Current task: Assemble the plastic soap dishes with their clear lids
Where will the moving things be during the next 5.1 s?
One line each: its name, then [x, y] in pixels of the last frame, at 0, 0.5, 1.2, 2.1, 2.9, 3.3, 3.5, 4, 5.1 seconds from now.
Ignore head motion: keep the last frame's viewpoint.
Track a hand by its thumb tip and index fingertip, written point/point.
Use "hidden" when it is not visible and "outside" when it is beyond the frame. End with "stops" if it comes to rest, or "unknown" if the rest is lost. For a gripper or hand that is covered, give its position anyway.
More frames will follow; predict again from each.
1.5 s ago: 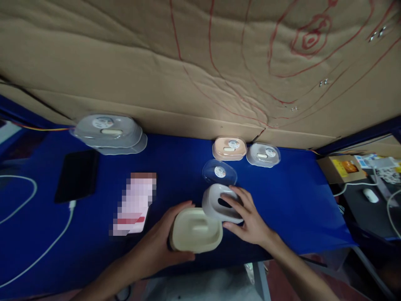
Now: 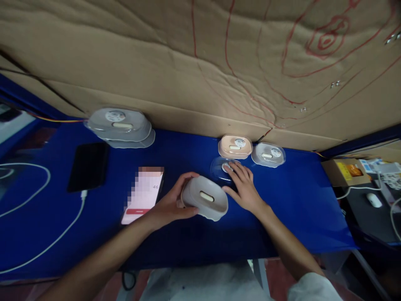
grey slotted soap dish: [206, 198] [210, 194] [214, 200] [280, 160] [251, 154] stops
clear lid with sticker: [224, 169] [231, 173] [218, 197] [282, 157] [252, 151] stops
peach slotted soap dish: [235, 148] [235, 148] [235, 148] [220, 167] [211, 208] [207, 202] [209, 194] [214, 197] [197, 197]
clear lid with sticker: [236, 145] [236, 145] [236, 145] [222, 163] [231, 177] stops
cream soap dish base: hidden hidden hidden hidden [210, 207] [207, 201] [203, 209] [194, 210] [196, 194]
left hand: [202, 207]/[199, 176] [203, 208]/[200, 174] [208, 213]/[208, 180] [211, 180]/[219, 170] [201, 225]/[206, 182] [204, 217]/[199, 176] [203, 216]/[193, 170] [199, 228]/[190, 171] [172, 184]/[193, 169]
right hand: [225, 187]/[224, 167] [236, 189]/[232, 169] [218, 219]/[217, 190] [280, 169]/[284, 155] [229, 190]/[230, 170] [216, 223]/[211, 190] [224, 207]/[212, 190] [224, 218]/[219, 185] [226, 202]/[228, 170]

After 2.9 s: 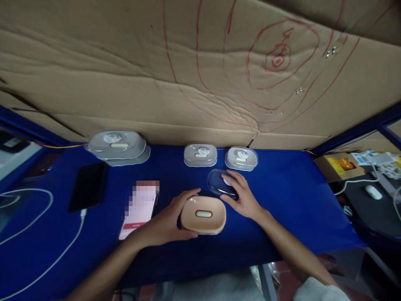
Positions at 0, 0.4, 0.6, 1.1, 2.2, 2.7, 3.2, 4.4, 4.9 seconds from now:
peach slotted soap dish: [204, 215] [198, 208] [199, 200] [203, 203] [188, 204] [192, 206] [191, 211] [190, 210] [225, 206]
clear lid with sticker: [221, 182] [221, 181] [221, 181] [221, 181] [221, 182] [204, 200] [203, 205] [199, 209] [227, 203]
cream soap dish base: [204, 214] [199, 208] [196, 216] [186, 217] [188, 202] hidden hidden hidden hidden
left hand: [196, 233]/[198, 190] [197, 224]/[192, 185] [195, 223]/[185, 180] [191, 234]/[182, 181] [162, 194]/[186, 179] [192, 217]/[190, 185] [192, 228]/[192, 188] [194, 224]/[185, 190] [196, 198]/[191, 173]
right hand: [222, 196]/[221, 176] [210, 229]/[203, 197] [215, 212]/[204, 197] [216, 223]/[210, 191] [220, 208]/[219, 176] [210, 220]/[207, 190] [208, 231]/[205, 194] [198, 248]/[203, 196] [237, 220]/[230, 197]

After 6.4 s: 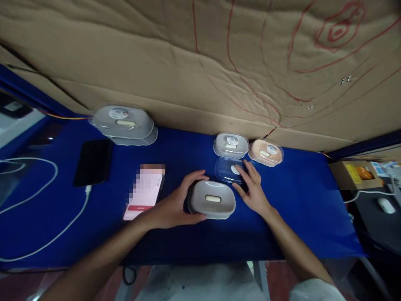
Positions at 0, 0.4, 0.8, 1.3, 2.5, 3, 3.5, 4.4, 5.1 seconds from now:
grey slotted soap dish: [212, 200] [209, 195] [213, 192] [238, 203] [210, 197] [197, 192] [208, 205] [205, 200] [205, 203]
clear lid with sticker: [230, 171] [232, 171] [232, 171] [232, 171] [232, 171] [231, 171] [227, 185] [217, 198] [216, 200]
cream soap dish base: [213, 199] [207, 198] [208, 208] [199, 199] [212, 196] [197, 189] [191, 197] [190, 200] [190, 203]
left hand: [205, 218]/[204, 173] [208, 209]/[202, 171] [207, 206]/[202, 170] [183, 213]/[202, 180] [209, 218]/[200, 170] [187, 182]/[199, 175] [204, 212]/[205, 180] [208, 220]/[205, 183] [208, 227]/[207, 183]
right hand: [235, 184]/[235, 167] [221, 218]/[214, 196] [224, 213]/[217, 196] [243, 222]/[241, 206] [210, 222]/[215, 181] [220, 195]/[222, 169] [223, 199]/[224, 173] [208, 233]/[213, 187] [209, 240]/[215, 188]

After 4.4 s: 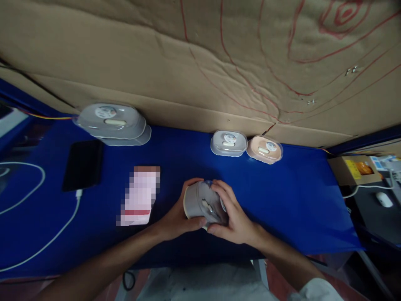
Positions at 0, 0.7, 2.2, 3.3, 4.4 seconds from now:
grey slotted soap dish: [202, 203] [201, 206] [201, 206] [198, 204] [288, 157]
clear lid with sticker: [213, 204] [212, 206] [213, 205] [212, 204] [290, 154]
left hand: [206, 224]/[202, 184] [205, 231]/[204, 184] [206, 221]/[203, 180] [203, 216]/[200, 180] [225, 164]/[233, 149]
right hand: [206, 236]/[210, 189] [207, 243]/[212, 189] [201, 245]/[214, 186] [203, 234]/[213, 184] [288, 167]/[296, 152]

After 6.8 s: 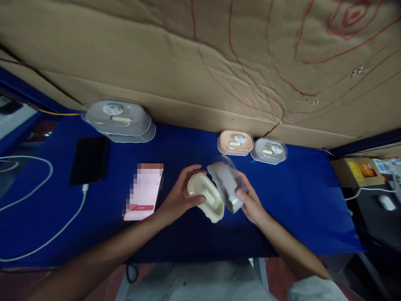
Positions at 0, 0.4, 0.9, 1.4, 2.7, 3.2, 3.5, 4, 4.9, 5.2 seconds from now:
grey slotted soap dish: [226, 186] [220, 196] [216, 196] [220, 194] [232, 185] [240, 209] [247, 208] [228, 216] [207, 201] [198, 195]
clear lid with sticker: [230, 176] [227, 186] [222, 190] [224, 185] [236, 167] stops
cream soap dish base: [206, 196] [201, 200] [199, 199] [204, 203] [196, 191] [193, 222] [195, 223] [194, 213] [186, 197] [176, 180]
left hand: [206, 198]/[201, 168] [210, 208]/[204, 171] [209, 203]/[203, 171] [210, 217]/[209, 175] [193, 182]/[196, 172] [184, 212]/[198, 200] [178, 240]/[208, 205] [205, 231]/[214, 183] [206, 218]/[196, 174] [193, 184]/[188, 167]
right hand: [237, 188]/[230, 171] [225, 214]/[231, 177] [219, 220]/[225, 180] [228, 207]/[228, 176] [225, 200]/[226, 174] [236, 227]/[235, 198] [238, 234]/[245, 194] [225, 250]/[236, 196] [196, 241]/[211, 182] [226, 189]/[228, 165]

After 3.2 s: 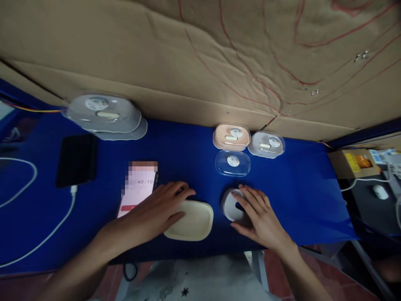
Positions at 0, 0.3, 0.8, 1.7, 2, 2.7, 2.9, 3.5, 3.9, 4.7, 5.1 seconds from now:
grey slotted soap dish: [237, 206] [243, 204] [221, 211] [200, 199] [193, 193] [199, 202] [200, 203] [198, 202] [199, 203] [211, 203] [204, 207]
clear lid with sticker: [232, 163] [232, 163] [232, 163] [232, 163] [232, 164] [213, 196] [214, 200] [214, 202] [213, 203] [223, 204] [218, 207]
cream soap dish base: [190, 220] [193, 220] [190, 212] [181, 196] [169, 179] [184, 196] [186, 200] [181, 205] [185, 205] [189, 205] [189, 208]
left hand: [181, 211]/[195, 198] [175, 238]/[205, 202] [202, 229]/[210, 180] [202, 217]/[191, 172] [188, 183]/[183, 165] [205, 212]/[195, 177] [207, 222]/[197, 181] [207, 227]/[196, 183] [209, 226]/[199, 184] [212, 239]/[205, 187] [209, 247]/[200, 183]
right hand: [234, 223]/[233, 194] [236, 229]/[242, 191] [222, 248]/[232, 193] [193, 239]/[207, 180] [223, 186]/[225, 161] [209, 213]/[214, 172] [202, 229]/[212, 178] [201, 240]/[216, 178] [198, 241]/[214, 177] [216, 227]/[216, 178] [204, 240]/[219, 179]

